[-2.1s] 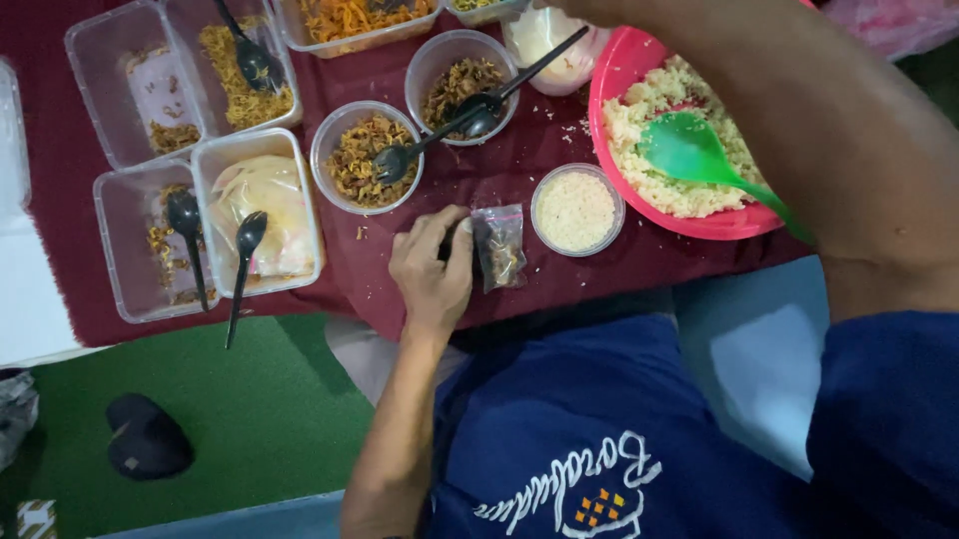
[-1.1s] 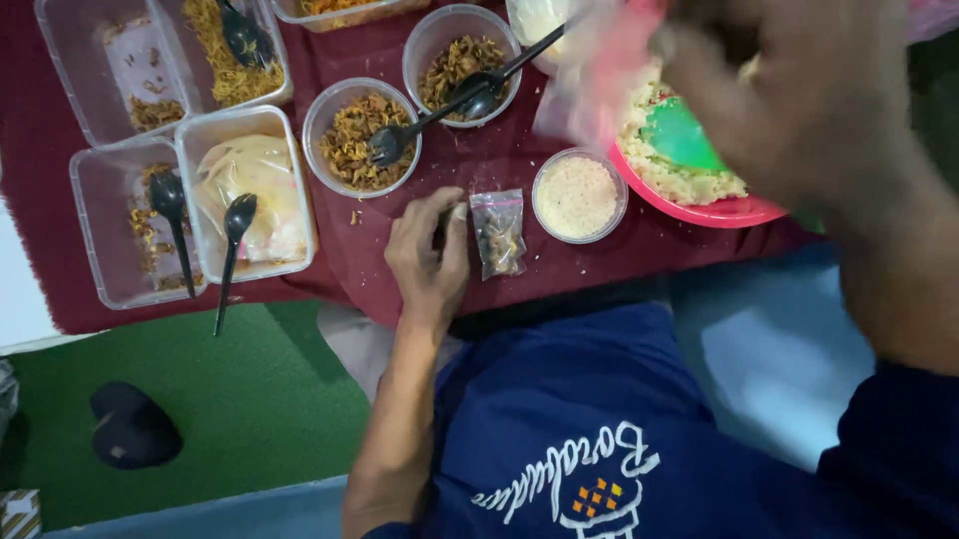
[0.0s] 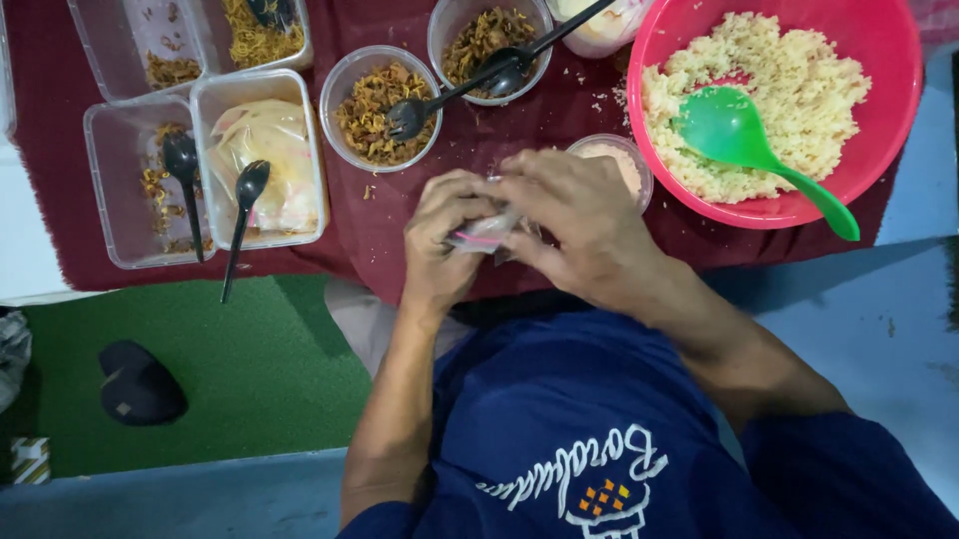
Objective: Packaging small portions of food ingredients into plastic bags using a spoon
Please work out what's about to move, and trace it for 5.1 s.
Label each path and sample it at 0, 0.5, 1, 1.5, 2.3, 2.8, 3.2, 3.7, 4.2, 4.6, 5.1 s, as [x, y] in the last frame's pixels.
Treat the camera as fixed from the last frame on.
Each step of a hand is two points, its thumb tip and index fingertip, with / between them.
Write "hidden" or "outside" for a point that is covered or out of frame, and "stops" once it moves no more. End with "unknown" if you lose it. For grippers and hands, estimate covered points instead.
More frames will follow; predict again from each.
small clear zip bag: [484, 231] [500, 207] [502, 219] [501, 213] [503, 219] [513, 182] [505, 184] [490, 192] [498, 194] [495, 188] [525, 184]
left hand: [507, 221]/[495, 213] [492, 214]/[491, 211] [486, 213]/[497, 223] [485, 215]/[491, 209] [500, 221]/[496, 216] [482, 206]/[492, 203] [490, 208]/[498, 207] [499, 215]/[502, 220] stops
right hand: [499, 225]/[493, 186] [506, 206]/[495, 193] [501, 220]/[509, 221] [500, 217]/[505, 217] [522, 210]/[519, 223] [490, 226]/[502, 205] [510, 212]/[510, 207] [520, 203]/[520, 193] [518, 204]/[521, 199] [518, 199]/[515, 192] [532, 198]/[539, 195]

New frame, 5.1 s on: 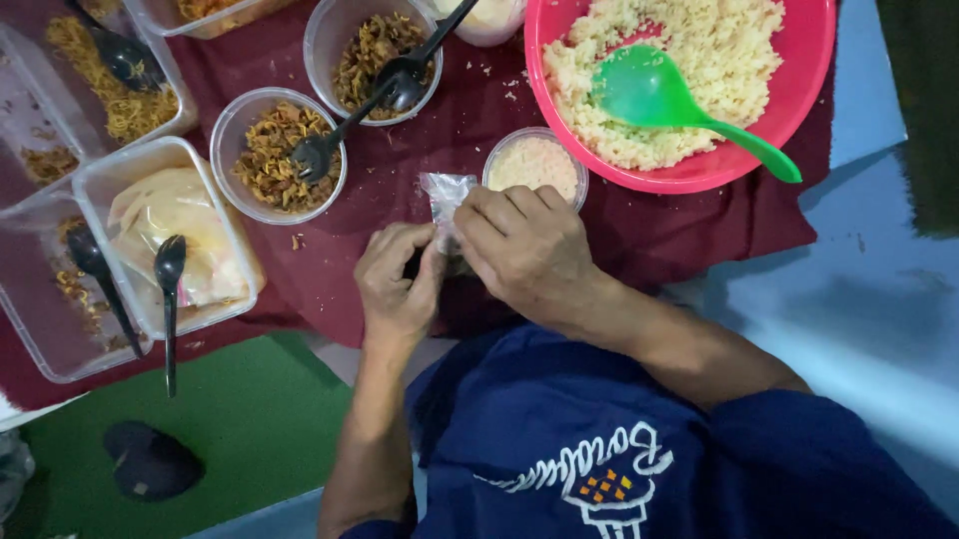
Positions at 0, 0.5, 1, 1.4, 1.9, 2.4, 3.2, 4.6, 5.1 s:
small clear zip bag: [448, 205] [456, 216] [455, 215] [452, 215] [416, 208] [419, 205] [431, 219] [482, 236] [468, 236]
small zip bag of brown topping: [457, 252] [457, 252] [457, 252] [457, 252] [457, 252] [488, 181] stops
small round cup of rice: [535, 169] [535, 169] [535, 169] [548, 159] [576, 161] stops
large red bowl of rice: [679, 67] [687, 67] [730, 74] stops
left hand: [437, 238]/[441, 236] [438, 239]/[443, 242] [438, 239]/[440, 240] [430, 237]/[436, 238] [393, 235]/[399, 237] [398, 229]/[401, 232] [438, 240]/[444, 237] [509, 222]/[484, 180] [471, 202]/[466, 212]
right hand: [456, 222]/[463, 216] [627, 171]/[617, 150] [644, 176]/[651, 156] [557, 206]/[544, 200] [458, 284]/[460, 255] [477, 244]/[470, 221] [446, 232]/[441, 220] [477, 225]/[476, 214] [473, 220]/[472, 209]

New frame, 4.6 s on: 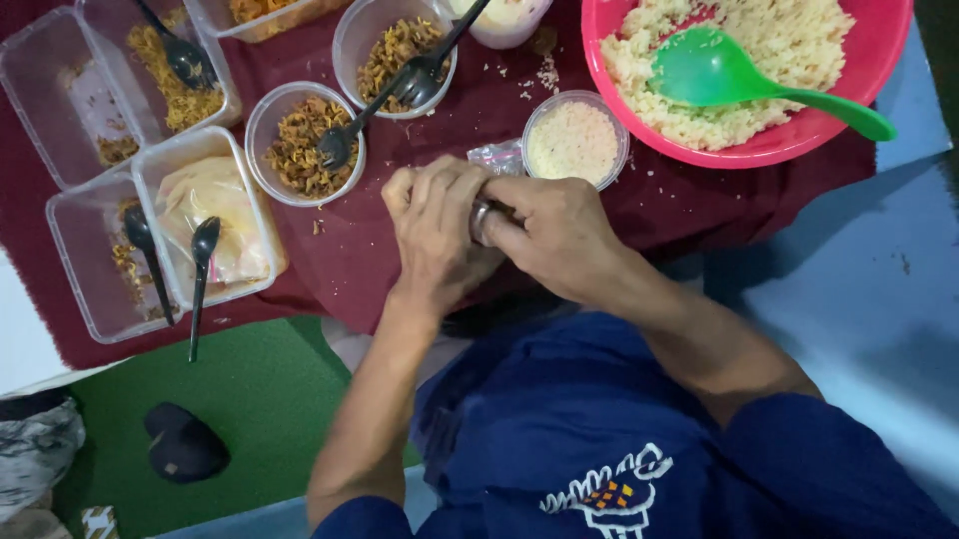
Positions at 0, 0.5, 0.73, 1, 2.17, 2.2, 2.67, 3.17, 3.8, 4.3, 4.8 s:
small clear zip bag: [482, 223] [470, 223] [466, 220] [453, 217] [458, 215] [458, 215] [445, 212] [434, 209] [437, 207] stops
round tub of dark brown topping: [394, 54] [394, 54] [394, 54] [394, 54] [394, 54] [394, 54] [394, 54] [386, 68] [419, 89] [401, 98] [401, 98]
left hand: [508, 209]/[487, 168] [476, 191]/[470, 200] [481, 197]/[468, 204] [469, 203]/[453, 218] [476, 217]/[469, 190] [476, 216]/[468, 192] [489, 208]/[465, 197] [479, 194]/[446, 202] [477, 194]/[443, 205] [481, 197]/[447, 202] [485, 197]/[452, 199]
right hand: [480, 212]/[479, 202] [475, 207]/[474, 196] [474, 214]/[469, 198] [454, 267]/[448, 227] [454, 236]/[464, 232] [456, 235]/[462, 227] [449, 225]/[452, 182] [449, 93]/[438, 71] [465, 149]/[470, 125] [405, 55]/[431, 50] [365, 94]/[375, 66]

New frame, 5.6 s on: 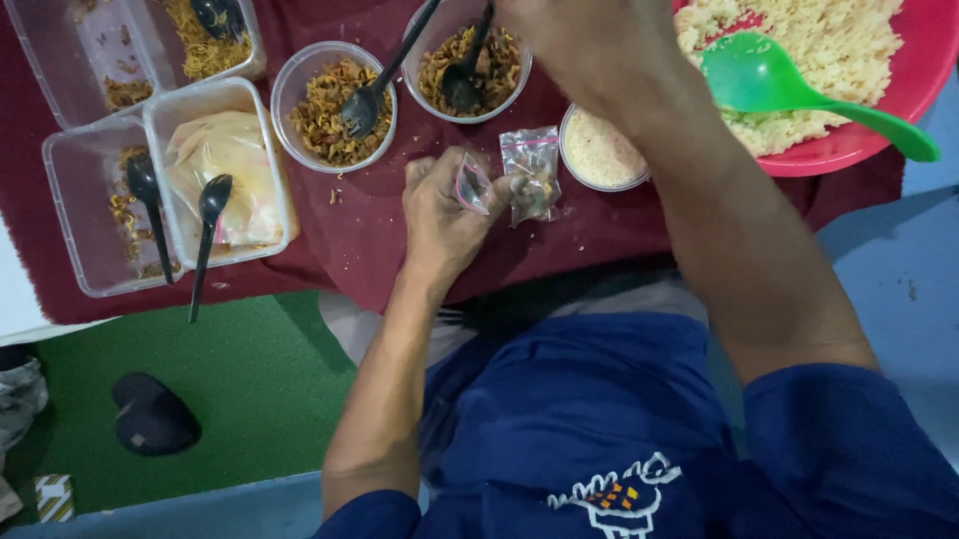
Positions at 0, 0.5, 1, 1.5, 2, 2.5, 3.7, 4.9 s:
small clear zip bag: [474, 186] [471, 185] [464, 181] [462, 184] [463, 182] [463, 184] [457, 180] [458, 172]
black plastic spoon: [470, 60] [480, 46] [491, 32] [483, 52] [483, 59] [489, 57] [510, 50] [470, 149]
left hand: [517, 185]/[485, 184] [514, 179]/[484, 186] [512, 172]/[477, 168] [508, 174]/[476, 170] [507, 175]/[476, 169] [510, 174]/[478, 170] [506, 168]/[466, 175] [493, 168]/[457, 172]

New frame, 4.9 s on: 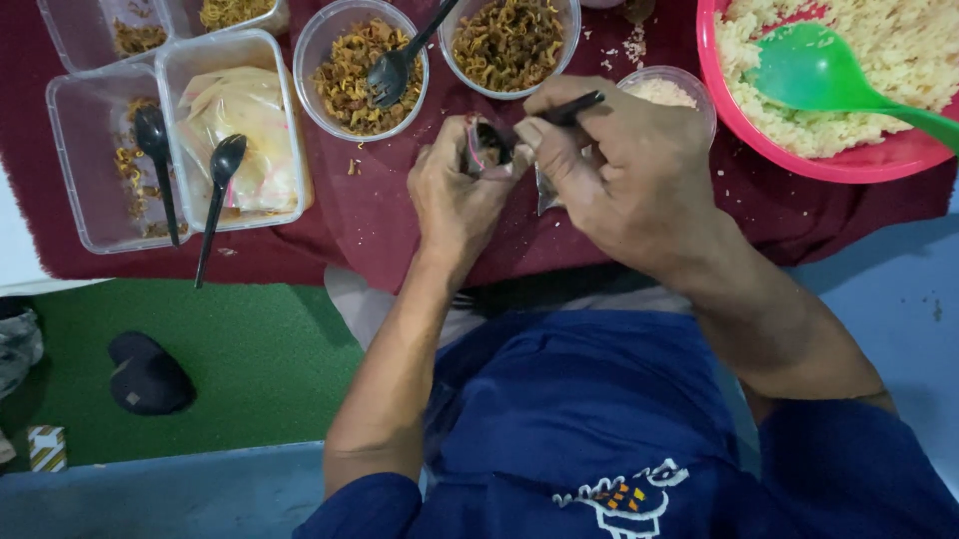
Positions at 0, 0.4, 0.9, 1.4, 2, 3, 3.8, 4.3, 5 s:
black plastic spoon: [539, 123] [524, 137] [606, 61] [531, 38] [523, 48] [550, 27] [561, 90] [538, 120] [511, 143]
left hand: [522, 150]/[484, 151] [514, 154]/[492, 142] [524, 143]/[486, 150] [515, 135]/[478, 142] [521, 140]/[482, 137] [526, 140]/[495, 133] [503, 145]/[490, 146] [533, 149]/[492, 135] [512, 153]/[488, 146]
right hand: [530, 121]/[531, 113] [507, 148]/[515, 130] [625, 43]/[619, 46] [555, 19]/[547, 28] outside/[562, 23] outside/[620, 2] [602, 50]/[595, 61] [534, 122]/[535, 115] [502, 146]/[505, 133]

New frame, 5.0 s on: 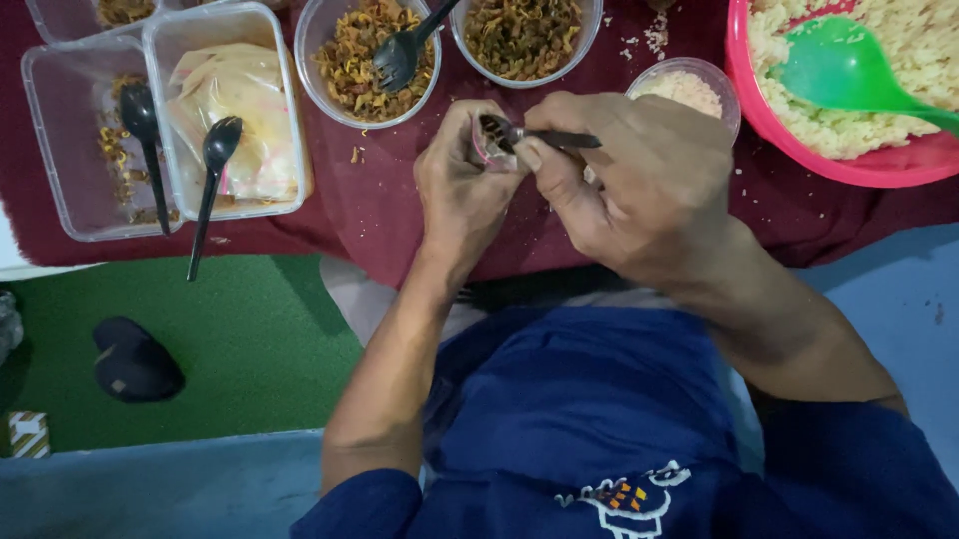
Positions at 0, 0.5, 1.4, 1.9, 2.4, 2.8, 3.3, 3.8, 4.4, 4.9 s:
black plastic spoon: [539, 136] [550, 121] [629, 56] outside [544, 1] [559, 8] [553, 24] [554, 24] [565, 1] [580, 7]
left hand: [528, 145]/[503, 137] [539, 153]/[515, 135] [557, 145]/[509, 147] [536, 132]/[509, 134] [535, 132]/[510, 134] [538, 130]/[511, 131] [538, 131]/[513, 133] [537, 132]/[513, 133] [548, 139]/[518, 141] [549, 138]/[518, 146]
right hand: [530, 141]/[531, 125] [544, 117]/[546, 115] [657, 38]/[646, 31] outside [542, 11]/outside outside outside/[570, 2] outside outside outside

